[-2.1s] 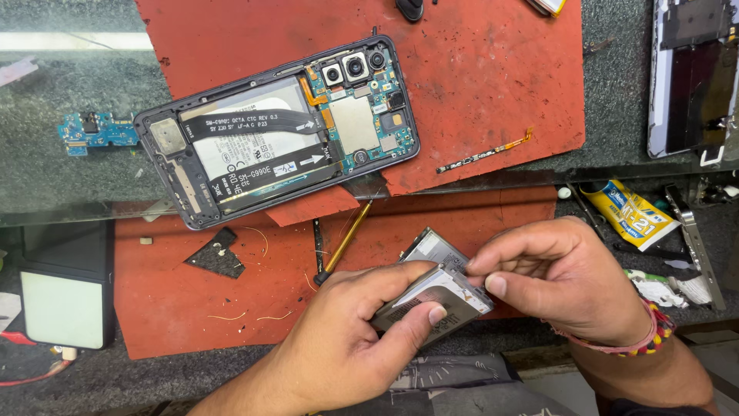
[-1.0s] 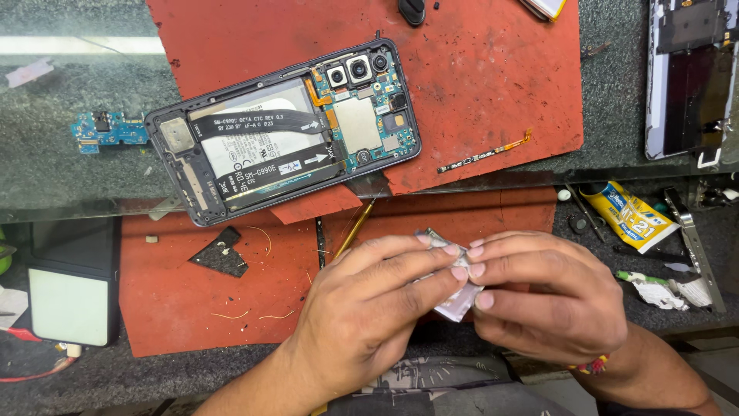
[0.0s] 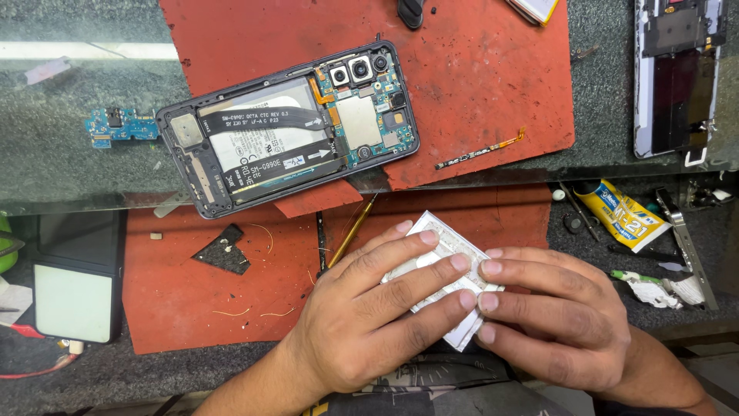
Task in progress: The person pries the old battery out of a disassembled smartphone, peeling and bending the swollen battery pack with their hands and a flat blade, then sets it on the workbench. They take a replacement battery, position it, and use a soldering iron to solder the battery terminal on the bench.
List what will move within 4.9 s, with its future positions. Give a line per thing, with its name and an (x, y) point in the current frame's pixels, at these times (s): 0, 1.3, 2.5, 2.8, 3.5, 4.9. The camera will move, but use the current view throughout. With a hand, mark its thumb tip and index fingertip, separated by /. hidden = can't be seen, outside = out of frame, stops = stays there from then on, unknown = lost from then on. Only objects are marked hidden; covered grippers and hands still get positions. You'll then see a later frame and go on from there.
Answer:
silver-grey phone battery with white edge: (439, 278) (449, 312) (448, 320) (449, 321) (441, 288) (442, 294)
left hand: (442, 328)/(466, 294) (438, 317)/(451, 292) (435, 327)/(453, 303) (433, 328)/(450, 305) (427, 295)/(439, 271) (458, 307)/(460, 268)
right hand: (480, 325)/(487, 322) (486, 300)/(487, 285) (483, 308)/(482, 288) (482, 311)/(483, 291) (473, 296)/(480, 274) (471, 289)/(493, 272)

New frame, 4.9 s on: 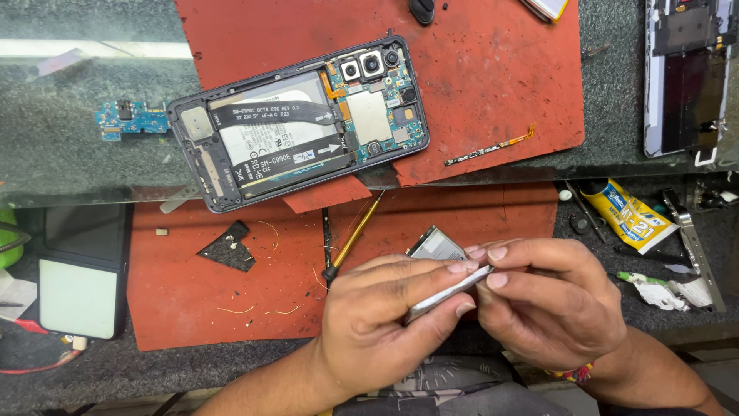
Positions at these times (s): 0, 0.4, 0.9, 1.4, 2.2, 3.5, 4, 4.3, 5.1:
silver-grey phone battery with white edge: (448, 294) (456, 306) (460, 306) (449, 304) (458, 309) (460, 319) (456, 316) (457, 317) (421, 271)
left hand: (464, 307)/(466, 267) (469, 312)/(469, 280) (462, 313)/(469, 286) (466, 311)/(465, 285) (472, 381)/(481, 306) (476, 403)/(489, 321) (481, 389)/(493, 312) (475, 396)/(484, 315) (433, 286)/(442, 249)
right hand: (476, 290)/(500, 272) (474, 311)/(493, 292) (468, 300)/(486, 290) (464, 306)/(478, 285) (483, 308)/(516, 292) (475, 314)/(510, 313) (479, 312)/(504, 308) (478, 308)/(508, 308) (551, 230)/(573, 220)

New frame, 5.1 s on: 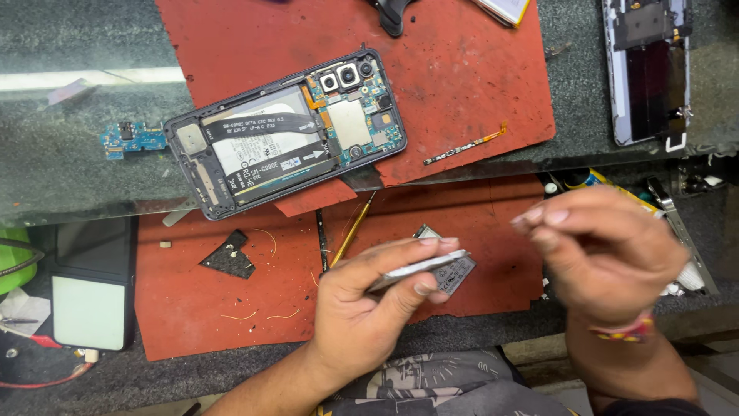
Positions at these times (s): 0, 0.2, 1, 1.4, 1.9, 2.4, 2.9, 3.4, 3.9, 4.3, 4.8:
silver-grey phone battery with white edge: (416, 269) (406, 267) (412, 263) (422, 269) (425, 277) (416, 269) (426, 277) (428, 287) stops
flat metal pry blade: hidden hidden hidden hidden hidden (509, 277) (615, 231) (582, 224) (586, 244) (590, 250) (591, 255)
left hand: (428, 284)/(435, 247) (418, 276)/(427, 242) (425, 265)/(432, 230) (437, 272)/(444, 240) (439, 284)/(446, 254) (431, 272)/(436, 245) (436, 284)/(443, 253) (446, 298)/(453, 269) stops
right hand: (538, 222)/(559, 212) (559, 228)/(565, 209) (574, 297)/(579, 285) (578, 294)/(567, 275) (525, 352)/(513, 344) (532, 260)/(491, 231) (574, 264)/(570, 242) (516, 271)/(523, 244) (513, 271)/(533, 245) stops

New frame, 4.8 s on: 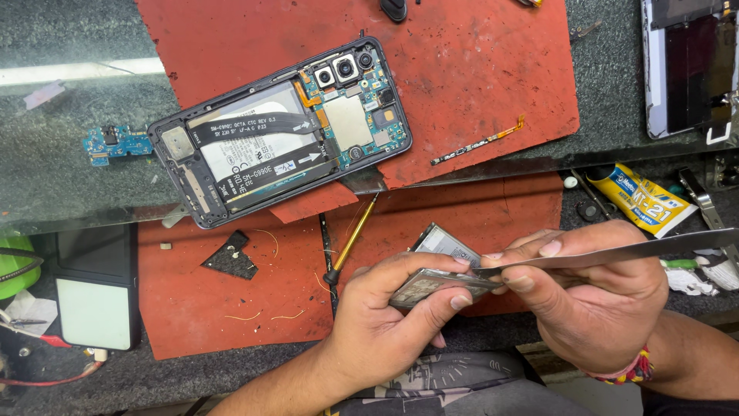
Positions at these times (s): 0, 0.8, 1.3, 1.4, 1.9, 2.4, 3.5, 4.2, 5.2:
silver-grey phone battery with white edge: (441, 288) (444, 293) (439, 271) (440, 272) (445, 274) (448, 278) (446, 278) (444, 312) (452, 322)
flat metal pry blade: (614, 254) (618, 270) (580, 237) (576, 236) (594, 237) (596, 251) (587, 278) (523, 227) (468, 224)
left hand: (459, 298)/(465, 270) (451, 295)/(457, 252) (487, 325)/(445, 225) (489, 318)/(438, 223) (484, 314)/(449, 238) (486, 315)/(459, 250) (481, 312)/(457, 248) (459, 379)/(480, 257) (458, 385)/(499, 276)
right hand: (524, 273)/(553, 246) (542, 275)/(595, 247) (506, 268)/(524, 235) (500, 270)/(519, 237) (523, 260)/(544, 243) (516, 269)/(547, 253) (508, 271)/(542, 258) (492, 280)/(485, 261) (482, 326)/(496, 310)

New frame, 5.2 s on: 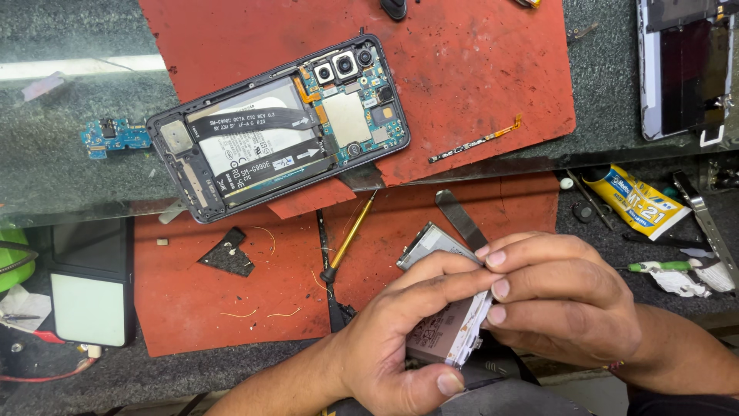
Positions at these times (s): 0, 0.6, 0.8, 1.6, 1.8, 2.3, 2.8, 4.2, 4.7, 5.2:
silver-grey phone battery with white edge: (448, 321) (449, 324) (449, 329) (451, 335) (452, 335) (451, 338) (454, 338) (453, 328) (454, 325) (464, 320)
left hand: (453, 383)/(494, 276) (460, 394)/(488, 281) (462, 397)/(489, 286) (467, 403)/(486, 289) (466, 403)/(488, 286) (469, 407)/(488, 290) (471, 404)/(488, 291) (482, 387)/(483, 270) (483, 384)/(483, 265) (489, 366)/(482, 270)
right hand: (478, 326)/(491, 309) (478, 323)/(491, 307) (482, 328)/(495, 314) (487, 326)/(494, 318) (489, 323)/(495, 317) (491, 319)/(497, 315) (489, 322)/(499, 316) (501, 312)/(493, 291) (489, 292)/(498, 285) (504, 300)/(508, 281)

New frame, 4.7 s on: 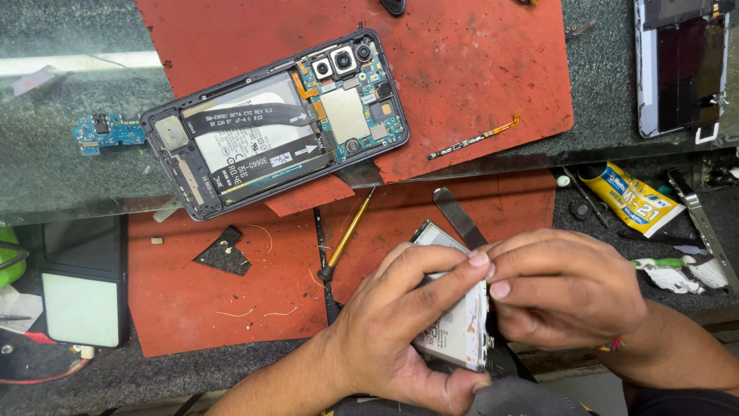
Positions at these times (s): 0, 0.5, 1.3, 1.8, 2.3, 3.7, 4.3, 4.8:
silver-grey phone battery with white edge: (453, 322) (463, 317) (464, 303) (461, 314) (447, 327) (449, 328) (447, 330) (446, 315)
left hand: (482, 382)/(481, 262) (487, 363)/(480, 267) (479, 331)/(482, 266) (487, 357)/(483, 268) (475, 401)/(479, 275) (466, 403)/(478, 280) (468, 402)/(477, 278) (478, 377)/(471, 266)
right hand: (487, 289)/(496, 282) (502, 297)/(506, 278) (499, 283)/(488, 279) (496, 291)/(484, 287) (481, 319)/(501, 291) (480, 321)/(496, 299) (474, 323)/(493, 299) (499, 307)/(490, 301)

